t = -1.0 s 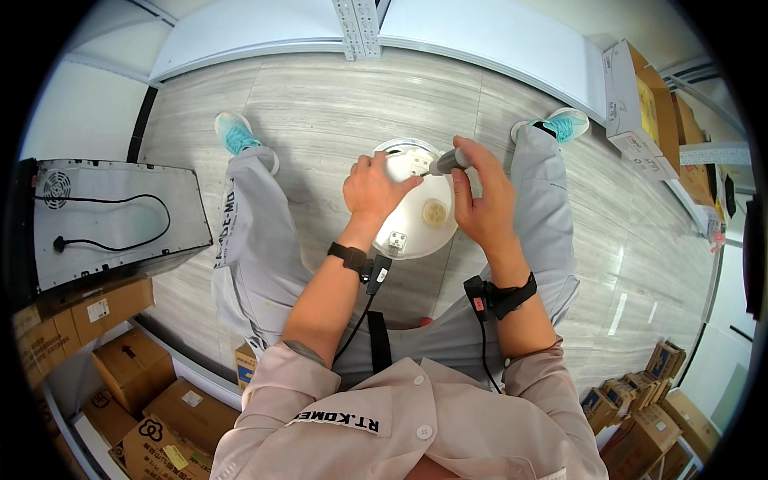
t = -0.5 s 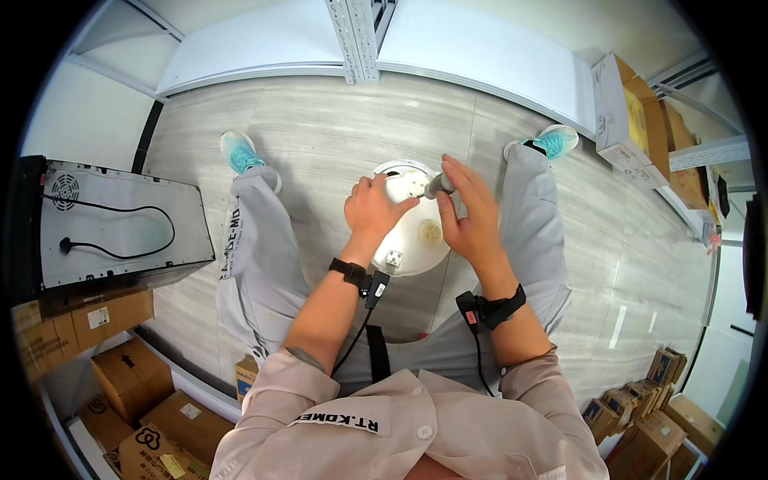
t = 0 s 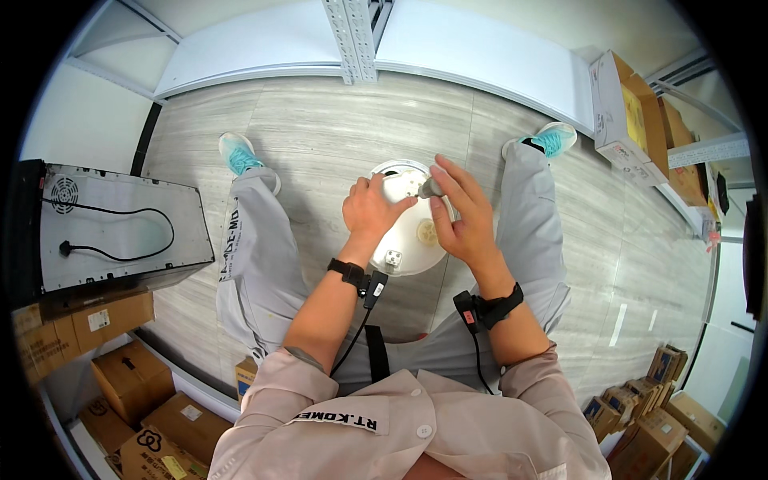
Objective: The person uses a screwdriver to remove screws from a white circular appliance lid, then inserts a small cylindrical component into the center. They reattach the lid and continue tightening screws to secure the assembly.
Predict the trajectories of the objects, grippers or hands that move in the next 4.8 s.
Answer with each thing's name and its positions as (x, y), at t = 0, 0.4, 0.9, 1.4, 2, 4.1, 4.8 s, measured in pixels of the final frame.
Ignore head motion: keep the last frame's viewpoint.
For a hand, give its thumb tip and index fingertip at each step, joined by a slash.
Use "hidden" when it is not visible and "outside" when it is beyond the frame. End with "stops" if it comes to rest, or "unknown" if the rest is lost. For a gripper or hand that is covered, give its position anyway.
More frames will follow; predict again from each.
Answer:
left hand: (412, 203)/(382, 182) (413, 203)/(383, 179) (412, 203)/(381, 180) (412, 204)/(382, 181) (412, 203)/(381, 181) (411, 200)/(407, 194) (413, 202)/(410, 196)
right hand: (429, 196)/(435, 165) (435, 191)/(442, 160) (438, 195)/(441, 163) (435, 197)/(441, 165) (429, 196)/(438, 163) (437, 187)/(437, 152) (439, 189)/(443, 151)

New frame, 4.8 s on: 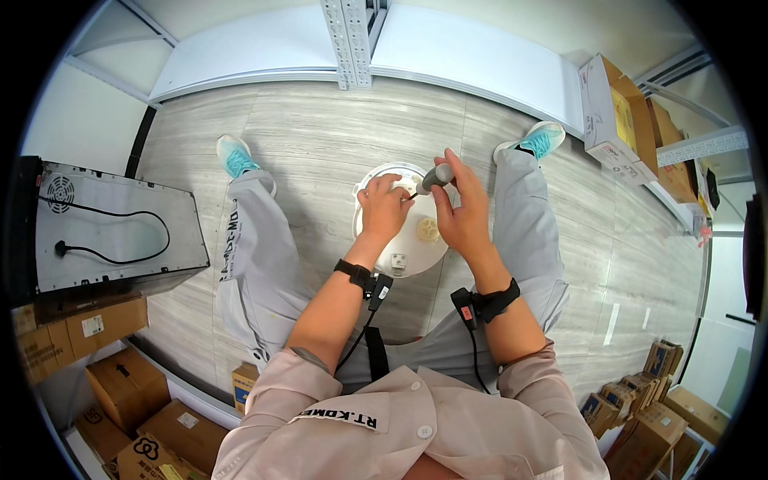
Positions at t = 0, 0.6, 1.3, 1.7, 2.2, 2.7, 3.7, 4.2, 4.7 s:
gray-handled screwdriver: (434, 179) (445, 178) (436, 182) (433, 185) (422, 179) (429, 177) (427, 179) (424, 180) (416, 181)
left hand: (410, 204)/(406, 199) (387, 203)/(385, 198) (403, 203)/(401, 192) stops
right hand: (437, 189)/(442, 152) (447, 183)/(467, 152) (433, 188)/(452, 164) (424, 190)/(446, 170) (421, 188)/(425, 156) (425, 183)/(436, 154) (432, 184)/(432, 155) (427, 188)/(426, 157) (423, 186)/(422, 168)

